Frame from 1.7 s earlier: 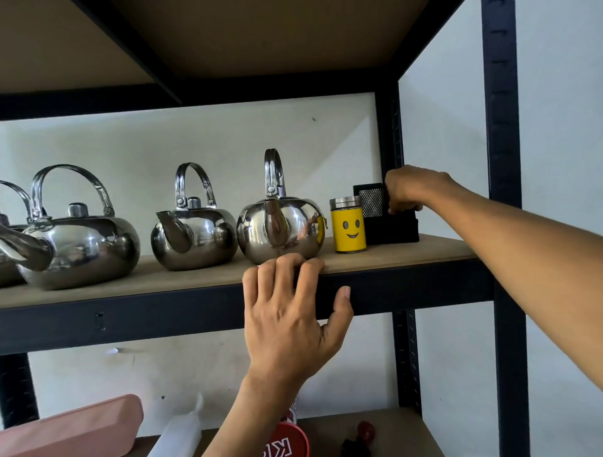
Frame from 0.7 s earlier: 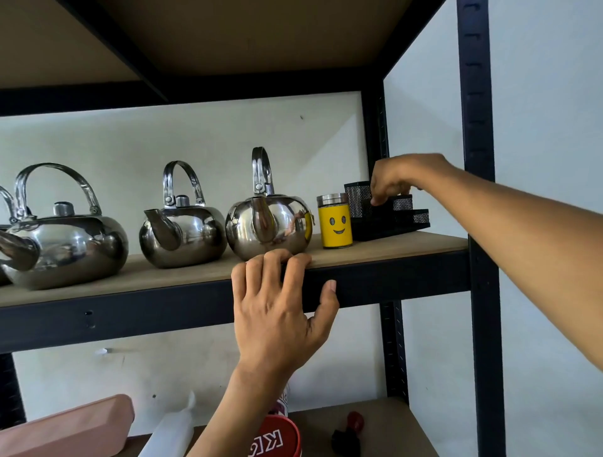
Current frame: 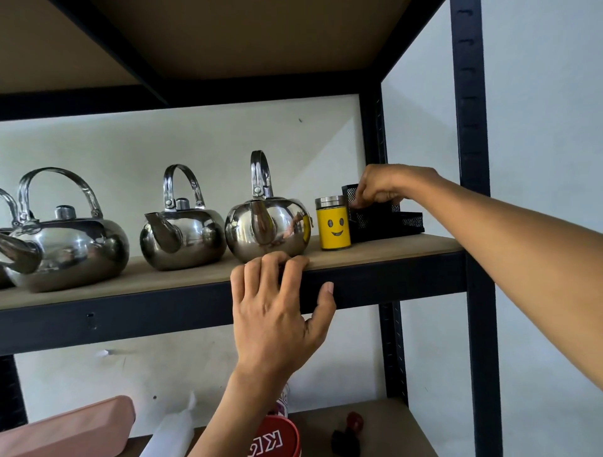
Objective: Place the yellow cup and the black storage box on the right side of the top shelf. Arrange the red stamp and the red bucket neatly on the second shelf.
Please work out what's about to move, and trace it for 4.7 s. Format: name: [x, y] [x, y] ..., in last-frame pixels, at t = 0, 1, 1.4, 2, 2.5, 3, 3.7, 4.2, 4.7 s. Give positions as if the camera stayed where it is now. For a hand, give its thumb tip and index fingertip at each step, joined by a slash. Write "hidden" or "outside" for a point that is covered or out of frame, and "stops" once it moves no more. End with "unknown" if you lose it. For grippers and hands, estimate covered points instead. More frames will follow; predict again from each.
left hand: [324, 279]/[299, 264] [324, 278]/[299, 263] [323, 293]/[297, 254] [353, 446]/[322, 389] outside outside outside outside outside
right hand: [356, 202]/[358, 201] [358, 203]/[355, 199] [361, 199]/[355, 173] [416, 378]/[416, 350] outside outside outside/[380, 451] [357, 412]/[363, 410] [350, 413]/[357, 416]

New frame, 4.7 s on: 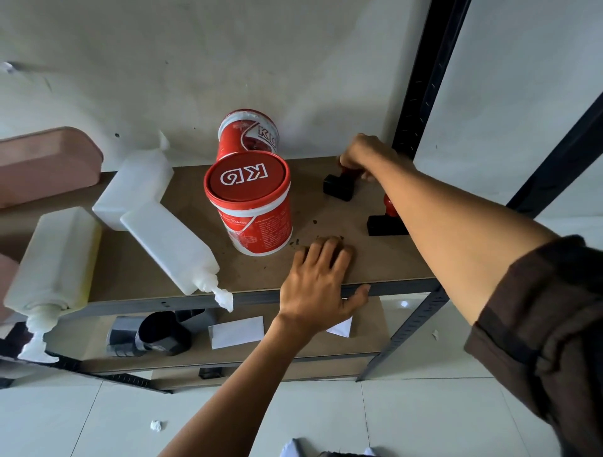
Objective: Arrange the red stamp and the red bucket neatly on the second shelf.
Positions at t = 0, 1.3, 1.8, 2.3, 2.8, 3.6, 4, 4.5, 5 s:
red-handled stamp with black base: [344, 181] [336, 187] [330, 192] stops
red and white KD paint bucket: [252, 203] [252, 203] [252, 203] [252, 203] [246, 211] [267, 210] [264, 210] stops
left hand: [363, 281]/[341, 250] [363, 281]/[340, 252] [362, 282]/[339, 255] [322, 299]/[316, 264] [318, 305]/[316, 265] [325, 311]/[316, 266] stops
right hand: [350, 161]/[358, 163] [332, 179]/[335, 163] [320, 169]/[329, 139] [228, 181]/[255, 143] [245, 210]/[224, 162] [232, 200]/[264, 152] [223, 204]/[254, 155] [212, 195]/[248, 159] [211, 200]/[245, 155]

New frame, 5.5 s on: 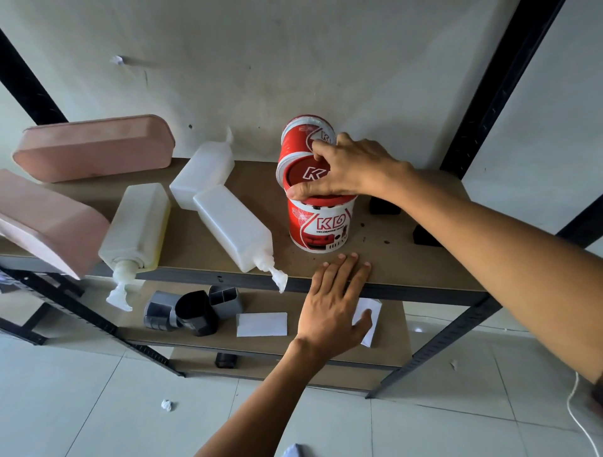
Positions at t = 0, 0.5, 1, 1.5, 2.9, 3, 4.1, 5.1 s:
red and white KD paint bucket: [304, 144] [304, 144] [304, 144] [304, 144] [304, 144] [300, 151] [289, 151] [278, 161]
left hand: [369, 311]/[362, 263] [367, 310]/[361, 262] [367, 309]/[361, 263] [368, 311]/[361, 263] [349, 318]/[358, 272] [348, 319]/[357, 273] [356, 333]/[360, 284] [355, 335]/[361, 283]
right hand: [291, 193]/[315, 155] [286, 187]/[319, 144] [283, 180]/[327, 141] [284, 181]/[325, 143] [301, 114]/[322, 98] [297, 118]/[321, 100] [274, 145]/[295, 115] [269, 154]/[289, 126]

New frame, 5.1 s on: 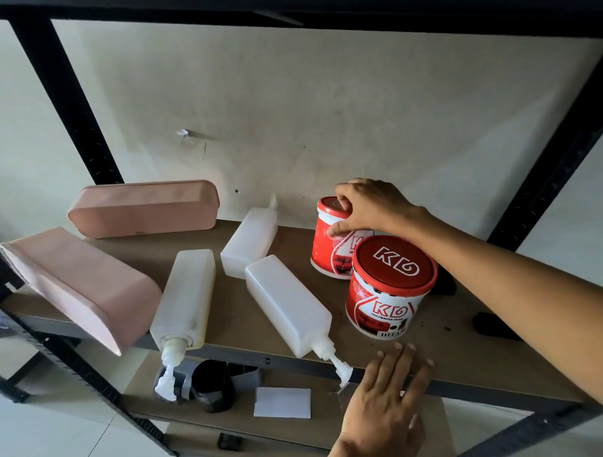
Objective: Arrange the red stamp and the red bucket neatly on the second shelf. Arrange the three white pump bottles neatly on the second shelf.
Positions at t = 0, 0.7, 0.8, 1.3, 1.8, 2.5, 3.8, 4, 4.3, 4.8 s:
red and white KD paint bucket: [338, 239] [333, 245] [333, 245] [326, 249] stops
white pump bottle: [289, 304] [289, 304] [289, 304] [289, 304] [289, 304] [289, 304] [287, 306] [284, 303] [281, 304] [261, 271]
left hand: [419, 442]/[421, 375] [419, 434]/[420, 373] [417, 433]/[418, 371] [418, 434]/[420, 371] [418, 440]/[420, 371] [416, 443]/[417, 371] [298, 408]/[286, 372] [279, 368]/[266, 334] [269, 366]/[264, 332] [270, 374]/[265, 334]
right hand: [328, 231]/[350, 206] [329, 244]/[315, 202] [328, 243]/[314, 203] [311, 240]/[319, 202] [301, 237]/[314, 201] [303, 239]/[313, 203] [297, 349]/[314, 292] [288, 351]/[312, 297] [285, 343]/[302, 294] [245, 254]/[262, 232]

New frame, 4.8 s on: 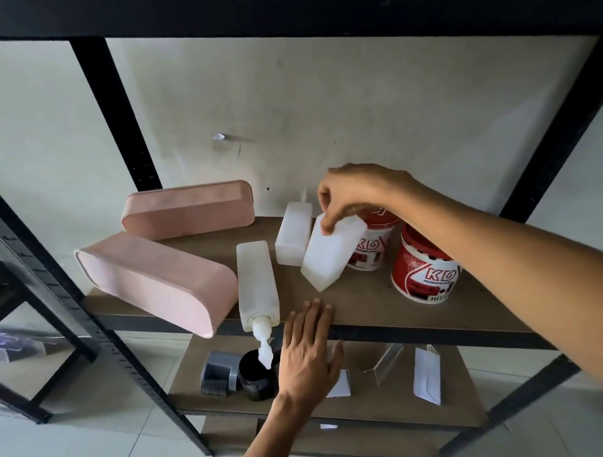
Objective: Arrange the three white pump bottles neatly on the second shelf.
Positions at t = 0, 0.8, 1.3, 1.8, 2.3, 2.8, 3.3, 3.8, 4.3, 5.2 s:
white pump bottle: [333, 250] [320, 242] [321, 240] [320, 243] stops
left hand: [338, 343]/[327, 310] [340, 349]/[326, 307] [338, 353]/[326, 308] [340, 356]/[327, 308] [338, 355]/[326, 309] [338, 356]/[326, 308] [337, 362]/[326, 309] [333, 359]/[328, 315] [353, 332]/[335, 315] [336, 335]/[327, 316]
right hand: [322, 235]/[330, 216] [321, 263]/[342, 217] [304, 265]/[335, 234] [308, 281]/[323, 241] [308, 281]/[322, 251] [308, 284]/[323, 254] [330, 286]/[339, 270] [353, 158]/[353, 162] [298, 180]/[311, 182] [295, 202]/[302, 209]

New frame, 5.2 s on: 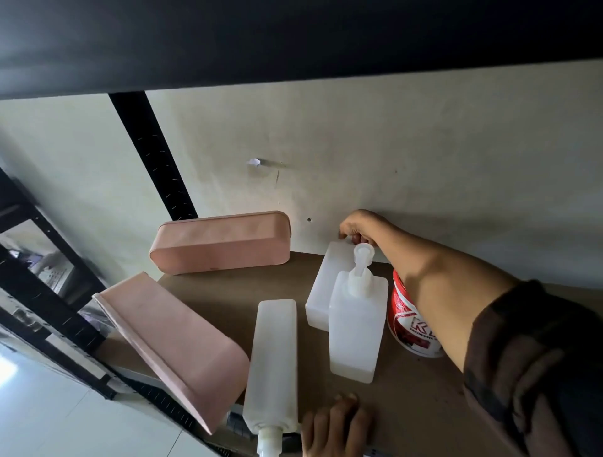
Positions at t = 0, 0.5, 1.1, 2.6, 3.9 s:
white pump bottle: [327, 284] [326, 278] [323, 271] [311, 315] [296, 334]
left hand: [376, 436]/[366, 412] [411, 444]/[373, 414] [390, 401]/[365, 407] [384, 412]/[362, 415] outside/[368, 414]
right hand: [339, 239]/[348, 247] [346, 237]/[353, 235] [334, 221]/[336, 223] [297, 249]/[319, 235] [347, 238]/[351, 238]

